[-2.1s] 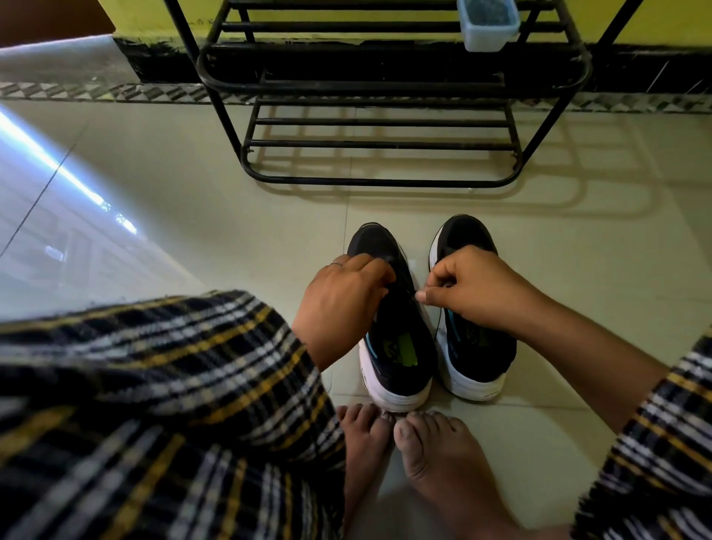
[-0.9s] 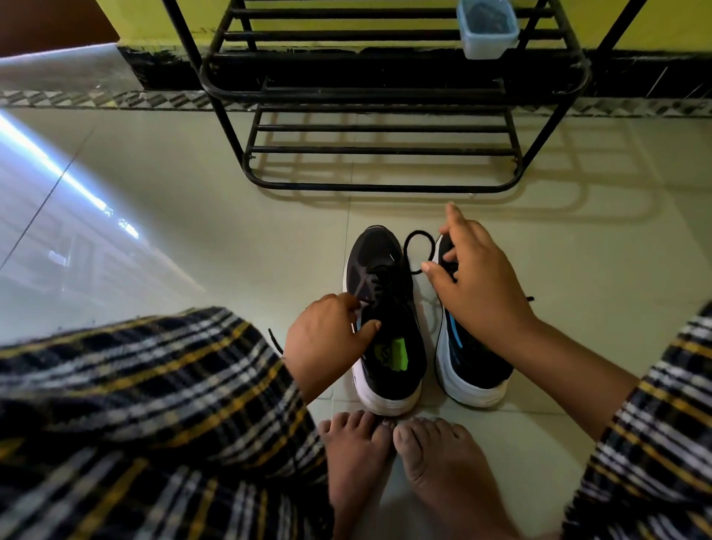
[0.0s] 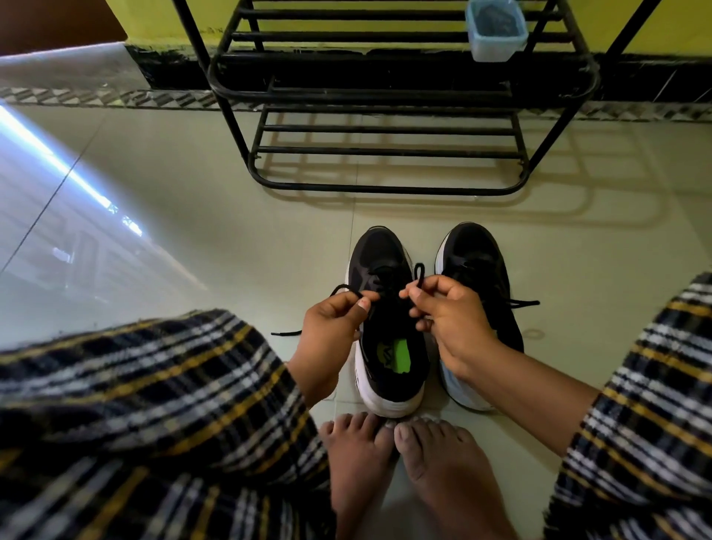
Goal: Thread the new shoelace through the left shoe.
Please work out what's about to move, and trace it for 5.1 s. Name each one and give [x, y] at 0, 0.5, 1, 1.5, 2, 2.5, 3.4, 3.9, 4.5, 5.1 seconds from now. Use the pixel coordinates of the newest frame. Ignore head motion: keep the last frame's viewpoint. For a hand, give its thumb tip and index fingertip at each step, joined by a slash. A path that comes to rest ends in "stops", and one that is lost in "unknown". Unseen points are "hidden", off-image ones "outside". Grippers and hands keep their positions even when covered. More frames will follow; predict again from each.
left hand: [365, 301]/[378, 301] [364, 304]/[378, 314] [380, 296]/[394, 293] [382, 296]/[389, 294] [387, 306]/[379, 303] [379, 291]/[394, 297] [356, 383]/[363, 394] [362, 307]/[362, 281] [335, 308]/[356, 308] unknown
right hand: [408, 288]/[406, 290] [418, 290]/[410, 302] [392, 303]/[381, 278] [393, 293]/[387, 297] [392, 306]/[395, 311] [408, 289]/[407, 298] [471, 274]/[493, 298] [388, 315]/[391, 290] [427, 295]/[422, 298] [440, 330]/[430, 319]

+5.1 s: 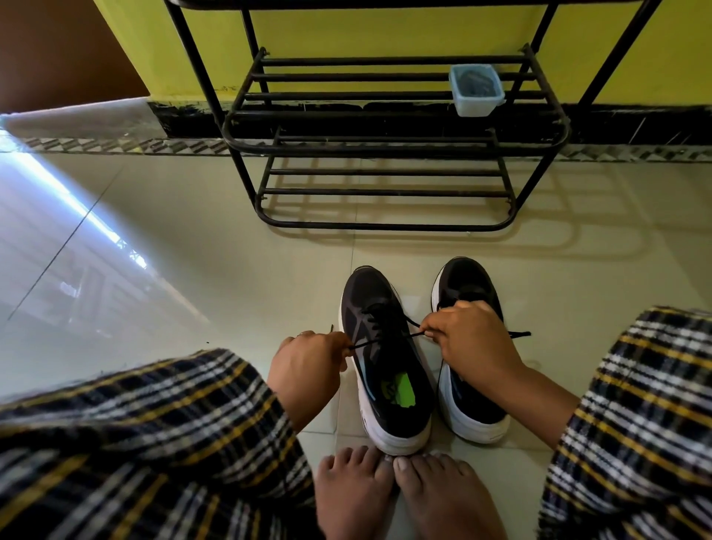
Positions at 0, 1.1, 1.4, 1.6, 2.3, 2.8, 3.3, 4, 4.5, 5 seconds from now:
black shoelace: [385, 336] [383, 317] [387, 324] [390, 333] [379, 327] [374, 323] [381, 326] [385, 333] stops
right hand: [437, 361]/[427, 350] [391, 315]/[375, 304] [393, 316]/[392, 302] [386, 320]/[387, 311] [386, 344]/[376, 329] [385, 330]/[374, 324] [387, 328]/[384, 326] [384, 336]/[382, 329] [391, 329]/[400, 329] [393, 331]/[399, 331]

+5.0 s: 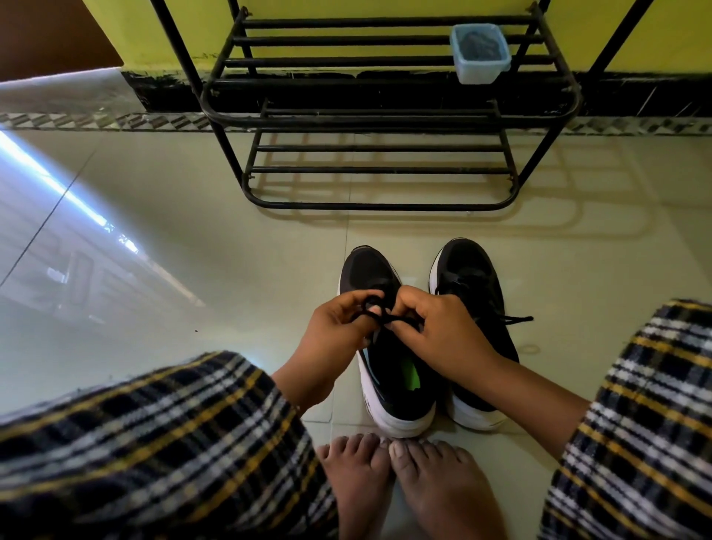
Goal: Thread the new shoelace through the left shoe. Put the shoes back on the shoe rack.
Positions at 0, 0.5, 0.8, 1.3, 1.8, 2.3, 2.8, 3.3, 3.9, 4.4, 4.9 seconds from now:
black sneaker with white sole: [388, 345] [388, 345] [388, 345] [388, 345] [389, 339] [409, 327] [402, 328] [383, 292] hidden hidden outside
black sneaker with white sole: [481, 321] [481, 321] [481, 321] [481, 321] [481, 321] [491, 330] [471, 338] [493, 302] hidden hidden outside
black shoelace: [385, 316] [380, 314] [383, 319] [385, 322] [384, 313] [397, 298] [393, 298] [378, 250] outside hidden outside
left hand: [376, 312]/[386, 295] [359, 299]/[372, 313] [339, 307]/[353, 323] [331, 309]/[343, 328] [393, 359]/[358, 369] [391, 345]/[380, 342] [381, 362]/[383, 356] [362, 341]/[366, 318] outside unknown
right hand: [389, 319]/[396, 319] [393, 316]/[388, 303] [420, 310]/[422, 318] [435, 313]/[441, 323] [483, 295]/[498, 265] [488, 346]/[481, 322] [436, 403]/[424, 414] [477, 346]/[464, 304] outside unknown

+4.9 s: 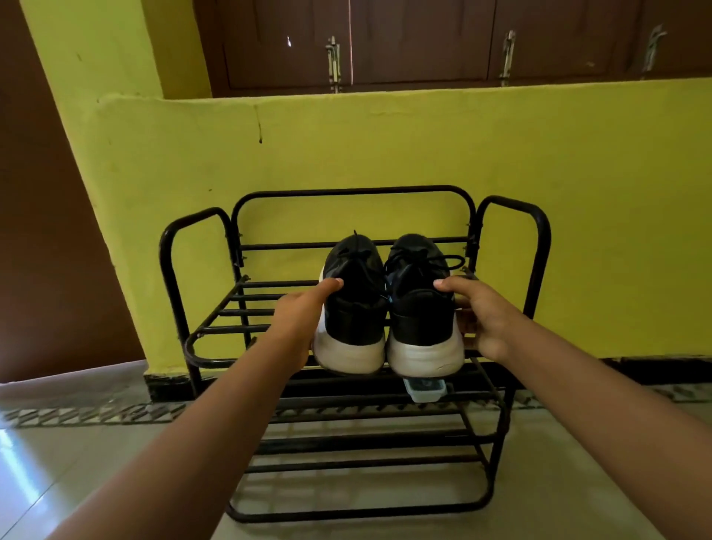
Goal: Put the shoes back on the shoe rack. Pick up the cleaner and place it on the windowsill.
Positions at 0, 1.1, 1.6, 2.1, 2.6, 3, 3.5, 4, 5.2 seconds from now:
black sneaker with white sole: [353, 303] [349, 308] [348, 301] [347, 291] [347, 288] [346, 284] [349, 293] stops
black sneaker with white sole: [421, 304] [414, 309] [411, 300] [406, 288] [405, 285] [403, 284] [398, 287] stops
black shoelace: [355, 256] [350, 270] [348, 267] [347, 261] [349, 258] [346, 255] hidden hidden hidden
left hand: [342, 278]/[333, 300] [368, 316]/[327, 294] [375, 334]/[328, 296] [372, 321]/[333, 291] [371, 315]/[336, 286] [362, 306]/[322, 275] [462, 351]/[476, 357] outside outside
right hand: [431, 285]/[432, 295] [413, 288]/[412, 303] [394, 324]/[411, 300] [391, 307]/[408, 290] [392, 305]/[414, 287] [399, 307]/[422, 292] [510, 383]/[502, 390] outside outside

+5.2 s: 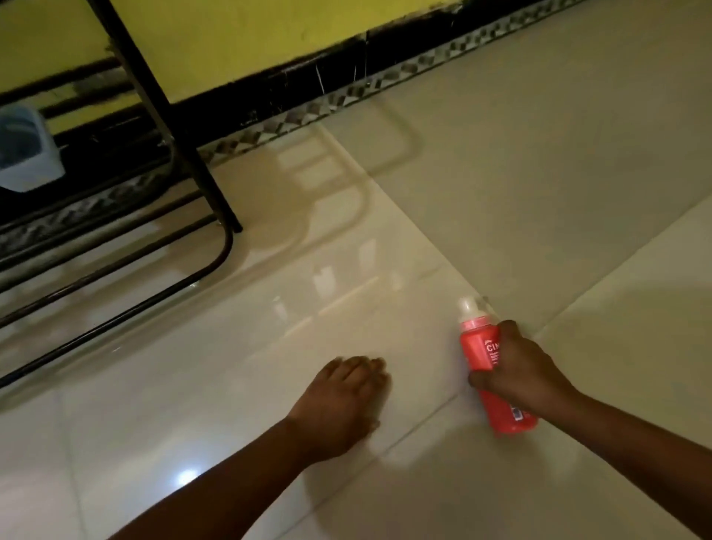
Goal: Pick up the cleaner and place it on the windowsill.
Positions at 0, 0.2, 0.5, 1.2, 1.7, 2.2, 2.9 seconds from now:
red cleaner bottle with white pump: [493, 370] [469, 349] [504, 289] hidden hidden hidden hidden
left hand: [377, 424]/[380, 381] [364, 419]/[371, 377] [318, 292]/[337, 274] unknown
right hand: [468, 377]/[494, 344] [446, 362]/[463, 323] [466, 326]/[479, 251] unknown

